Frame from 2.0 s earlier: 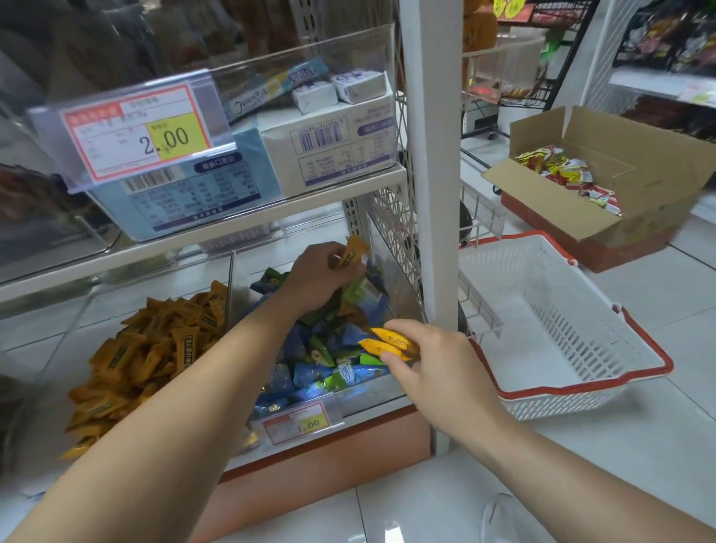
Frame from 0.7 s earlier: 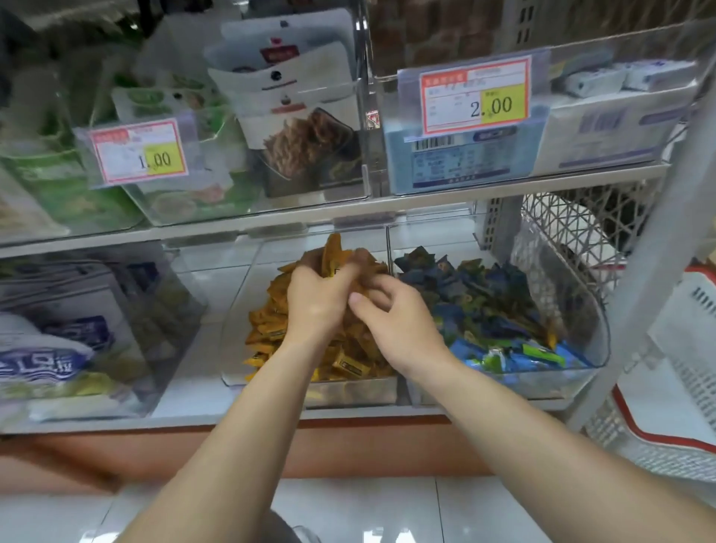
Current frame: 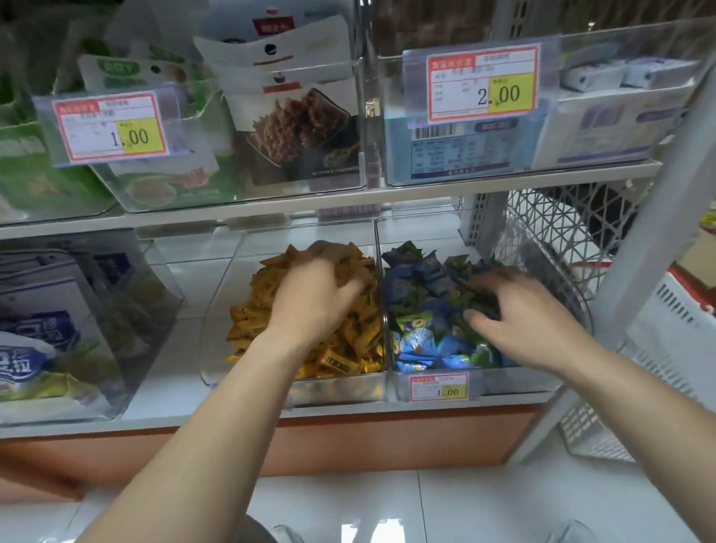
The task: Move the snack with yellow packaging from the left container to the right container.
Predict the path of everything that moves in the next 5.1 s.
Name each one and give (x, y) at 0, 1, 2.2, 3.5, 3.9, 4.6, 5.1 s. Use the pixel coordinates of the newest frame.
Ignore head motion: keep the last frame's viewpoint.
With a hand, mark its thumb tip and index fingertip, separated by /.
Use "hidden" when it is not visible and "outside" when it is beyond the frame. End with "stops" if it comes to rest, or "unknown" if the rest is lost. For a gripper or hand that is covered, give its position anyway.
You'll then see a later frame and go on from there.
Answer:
yellow snack packet: hidden (539, 329) (539, 329) (479, 294) (461, 285) (444, 290) (450, 252)
left hand: (365, 269)/(354, 250) (507, 316)/(510, 297) (524, 317)/(490, 309) (470, 299)/(476, 289) (477, 298)/(469, 289) (459, 297)/(449, 279) (470, 259)/(457, 252)
right hand: (463, 313)/(464, 285) (485, 407)/(474, 346) (466, 385)/(467, 351) (487, 304)/(475, 274) (471, 319)/(469, 316) (486, 305)/(473, 293) (504, 264)/(495, 254)

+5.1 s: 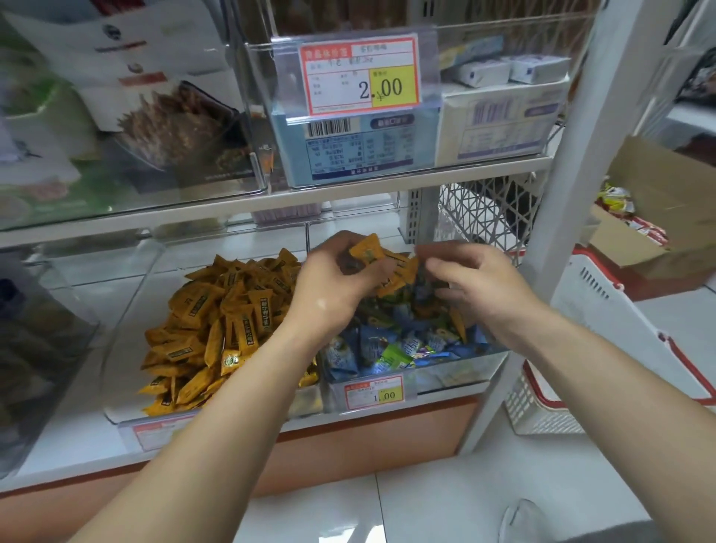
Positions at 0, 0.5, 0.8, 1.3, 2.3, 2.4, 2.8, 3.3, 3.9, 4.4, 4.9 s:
yellow snack packet: (373, 253) (255, 277) (268, 299) (276, 300) hidden hidden hidden hidden hidden hidden hidden
yellow snack packet: hidden hidden hidden hidden (340, 282) (341, 290) (335, 295) (340, 297) (356, 258) hidden hidden
yellow snack packet: hidden hidden hidden hidden hidden hidden hidden (432, 304) (384, 271) hidden hidden
left hand: (390, 260)/(378, 253) (278, 279)/(263, 261) (275, 302)/(265, 279) (284, 305)/(273, 282) (350, 285)/(351, 262) (351, 292)/(352, 270) (346, 298)/(344, 277) (350, 299)/(350, 279) (366, 268)/(358, 253) (273, 278)/(257, 251) (407, 341)/(404, 315)
right hand: (426, 262)/(416, 252) (416, 310)/(420, 311) (405, 309)/(410, 306) (405, 314)/(409, 315) (420, 284)/(417, 279) (427, 305)/(429, 312) (425, 315)/(427, 325) (432, 316)/(420, 307) (376, 286)/(377, 265) (420, 289)/(423, 274) (440, 337)/(439, 337)

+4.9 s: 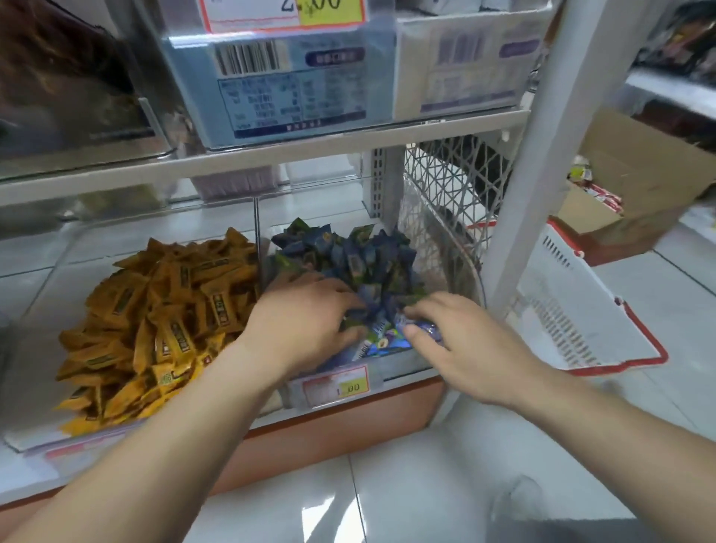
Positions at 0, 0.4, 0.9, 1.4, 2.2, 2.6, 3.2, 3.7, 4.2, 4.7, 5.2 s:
bunch of yellow snack packets: hidden hidden hidden hidden hidden hidden hidden (385, 268) (364, 243) (352, 239) (327, 233)
left hand: (372, 327)/(369, 297) (431, 303)/(434, 288) (368, 263)/(362, 256) (380, 295)/(385, 287) (347, 293)/(354, 282) (349, 294)/(353, 279) (349, 294)/(351, 281) (348, 264)/(332, 276) (361, 247)/(364, 240) (335, 224)/(346, 225) (319, 233)/(329, 219)
right hand: (407, 322)/(407, 320) (403, 369)/(399, 343) (404, 382)/(401, 339) (401, 382)/(402, 339) (357, 320)/(360, 298) (352, 322)/(348, 301) (355, 329)/(349, 312) (368, 279)/(376, 257) (366, 240)/(357, 229) (356, 234)/(360, 231) (336, 235)/(337, 212)

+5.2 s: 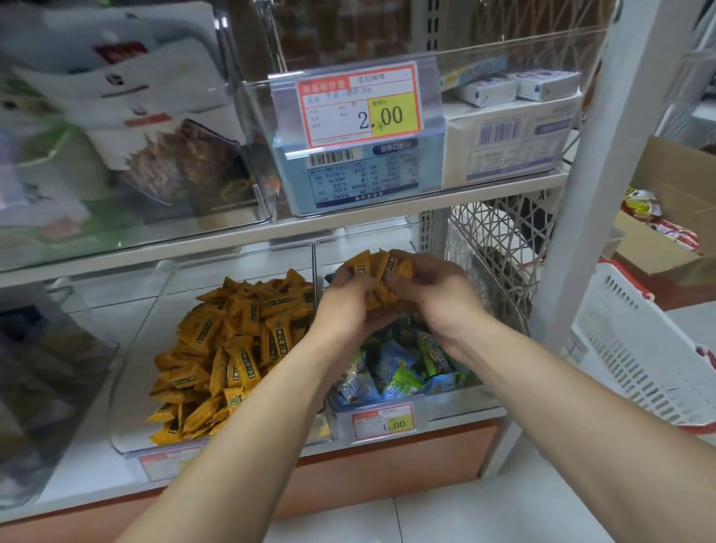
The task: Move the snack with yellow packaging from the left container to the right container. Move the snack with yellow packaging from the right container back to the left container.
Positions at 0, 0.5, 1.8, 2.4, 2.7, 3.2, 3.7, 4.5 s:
bunch of yellow snack packets: (379, 275) (315, 281) hidden hidden hidden hidden hidden hidden
left hand: (373, 276)/(382, 263) (324, 266)/(325, 263) (427, 346)/(420, 314) (483, 355)/(470, 348) (472, 374)/(466, 353) (443, 306)/(435, 283) (469, 329)/(456, 312) (516, 396)/(508, 376)
right hand: (388, 278)/(388, 257) (332, 270)/(319, 253) (455, 362)/(450, 334) (458, 420)/(446, 372) (498, 396)/(485, 373) (524, 335)/(578, 298) (516, 335)/(540, 295) (519, 339)/(542, 306)

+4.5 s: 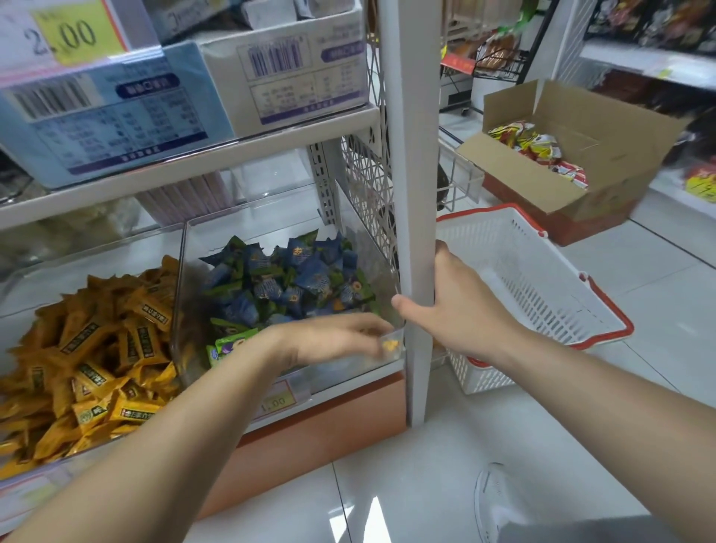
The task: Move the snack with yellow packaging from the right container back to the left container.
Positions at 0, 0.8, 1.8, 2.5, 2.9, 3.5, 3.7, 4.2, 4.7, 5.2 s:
bunch of yellow snack packets: hidden (324, 314) (339, 287) (413, 320) (408, 309) (404, 319) (403, 326) (402, 310) (330, 271) (241, 284)
left hand: (391, 351)/(396, 331) (334, 301)/(329, 276) (307, 265)/(316, 262) (376, 333)/(364, 270) (335, 278)/(323, 243) (382, 319)/(340, 311) (381, 329)/(347, 316) (369, 314)/(365, 300) (280, 290)/(284, 273) (258, 271)/(254, 263)
right hand: (390, 295)/(412, 257) (362, 328)/(360, 302) (328, 304)/(331, 281) (407, 332)/(422, 338) (398, 320)/(421, 328) (397, 332)/(415, 338) (395, 337)/(415, 342) (391, 321)/(405, 331) (315, 273)/(321, 287) (242, 304)/(243, 292)

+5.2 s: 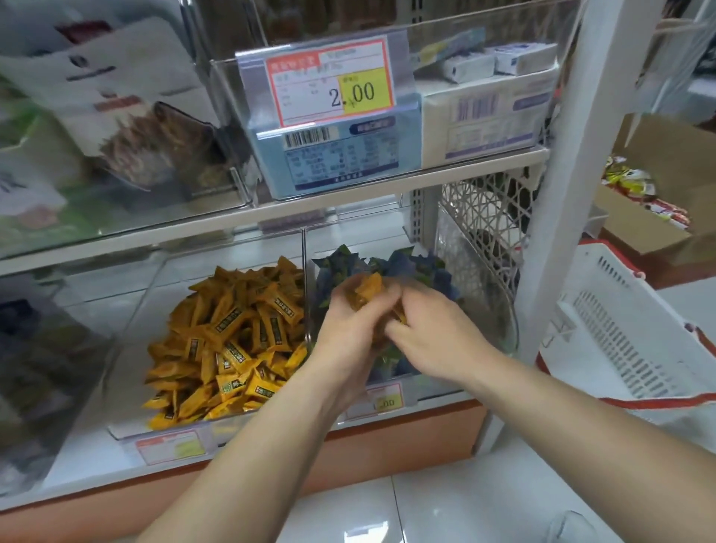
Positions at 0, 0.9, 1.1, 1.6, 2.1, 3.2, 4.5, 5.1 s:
bunch of yellow snack packets: (374, 291) (320, 297) (318, 296) (262, 297) hidden hidden hidden hidden
yellow snack packet: hidden hidden hidden (324, 275) (255, 289) hidden hidden hidden
left hand: (396, 282)/(381, 273) (338, 299)/(329, 274) (337, 299)/(327, 274) (280, 311)/(270, 279) (236, 301)/(218, 272) (392, 339)/(393, 312) (425, 391)/(417, 362) (430, 382)/(415, 362)
right hand: (376, 310)/(372, 299) (427, 323)/(425, 306) (434, 327)/(429, 315) (338, 268)/(335, 261) (254, 287)/(259, 284) (427, 308)/(422, 304) (435, 353)/(443, 362) (439, 360)/(426, 342)

